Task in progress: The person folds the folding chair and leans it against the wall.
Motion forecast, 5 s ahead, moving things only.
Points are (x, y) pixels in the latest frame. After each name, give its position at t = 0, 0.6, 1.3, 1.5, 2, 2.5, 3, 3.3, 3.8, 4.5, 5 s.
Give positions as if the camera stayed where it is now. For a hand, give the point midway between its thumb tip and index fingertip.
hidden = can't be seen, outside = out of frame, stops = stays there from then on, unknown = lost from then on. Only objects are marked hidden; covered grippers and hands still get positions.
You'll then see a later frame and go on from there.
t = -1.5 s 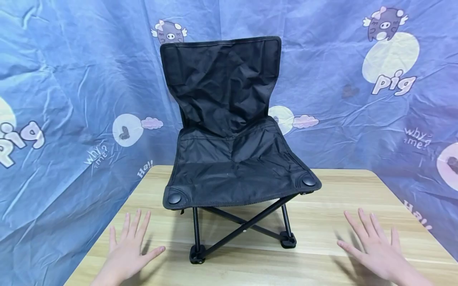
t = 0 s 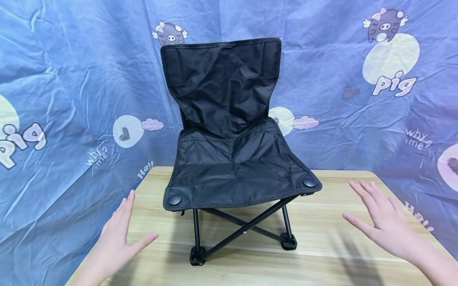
left hand: (146, 215) (150, 211) (164, 208) (168, 205) (173, 200) (176, 203) (176, 204) (175, 204) (175, 204) (178, 201) (180, 199)
right hand: (356, 199) (351, 193) (341, 191) (333, 190) (321, 185) (320, 184) (321, 185) (321, 185) (321, 185) (321, 181) (320, 179)

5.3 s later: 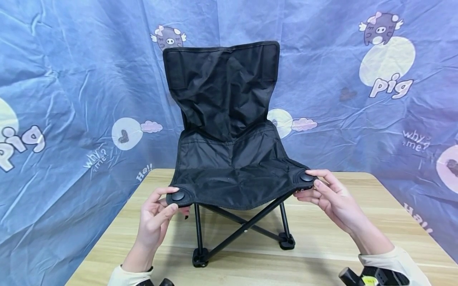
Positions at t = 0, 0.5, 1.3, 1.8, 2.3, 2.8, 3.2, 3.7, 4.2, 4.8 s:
left hand: (179, 200) (180, 199) (179, 199) (179, 199) (179, 199) (179, 198) (179, 199) (180, 197) (181, 196) (183, 192)

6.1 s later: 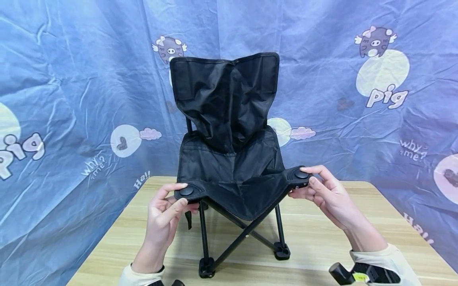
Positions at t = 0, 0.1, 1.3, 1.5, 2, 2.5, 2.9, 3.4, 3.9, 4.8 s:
left hand: (189, 195) (189, 194) (195, 189) (196, 188) (197, 186) (200, 184) (201, 183) (203, 180) (204, 180) (208, 177)
right hand: (312, 176) (312, 175) (311, 171) (310, 171) (308, 171) (308, 169) (307, 168) (306, 167) (304, 166) (302, 165)

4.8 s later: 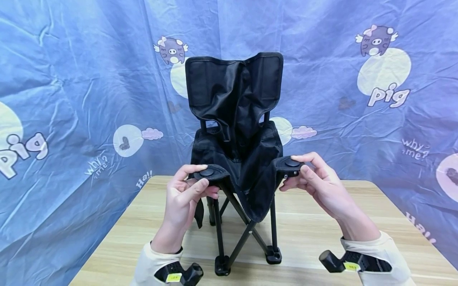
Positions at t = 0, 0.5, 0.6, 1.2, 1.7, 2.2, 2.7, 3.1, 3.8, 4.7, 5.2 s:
left hand: (211, 176) (213, 174) (213, 173) (221, 171) (229, 170) (233, 168) (237, 168) (238, 168) (216, 180) (204, 219) (220, 242)
right hand: (303, 164) (300, 163) (300, 162) (297, 162) (295, 162) (291, 162) (288, 162) (288, 161) (307, 163) (298, 205) (288, 230)

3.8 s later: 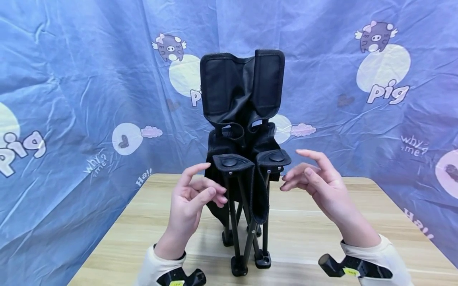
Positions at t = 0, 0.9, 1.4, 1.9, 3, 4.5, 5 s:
black folding chair: (246, 158) (246, 158) (246, 158) (246, 158) (246, 158) (250, 152) (251, 149)
left hand: (215, 178) (204, 217) (220, 240) (230, 257) (244, 268) (248, 258) (249, 252)
right hand: (306, 160) (297, 202) (287, 227) (280, 243) (267, 261) (270, 256) (271, 251)

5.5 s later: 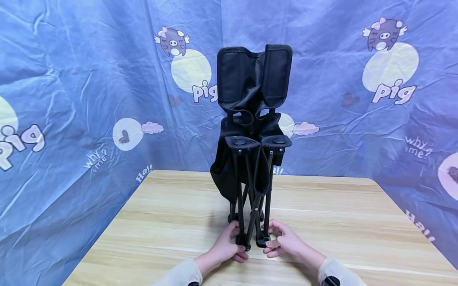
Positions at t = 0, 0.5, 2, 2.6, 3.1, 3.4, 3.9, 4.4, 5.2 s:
black folding chair: (253, 144) (252, 141) (250, 135) (251, 132) (251, 130) (251, 130) (251, 128) (251, 127) (251, 124)
left hand: (249, 242) (249, 235) (248, 220) (247, 216) (247, 212) (246, 210) (246, 206) (245, 203) (245, 198)
right hand: (269, 240) (269, 233) (267, 220) (266, 216) (266, 212) (265, 210) (265, 207) (265, 204) (265, 200)

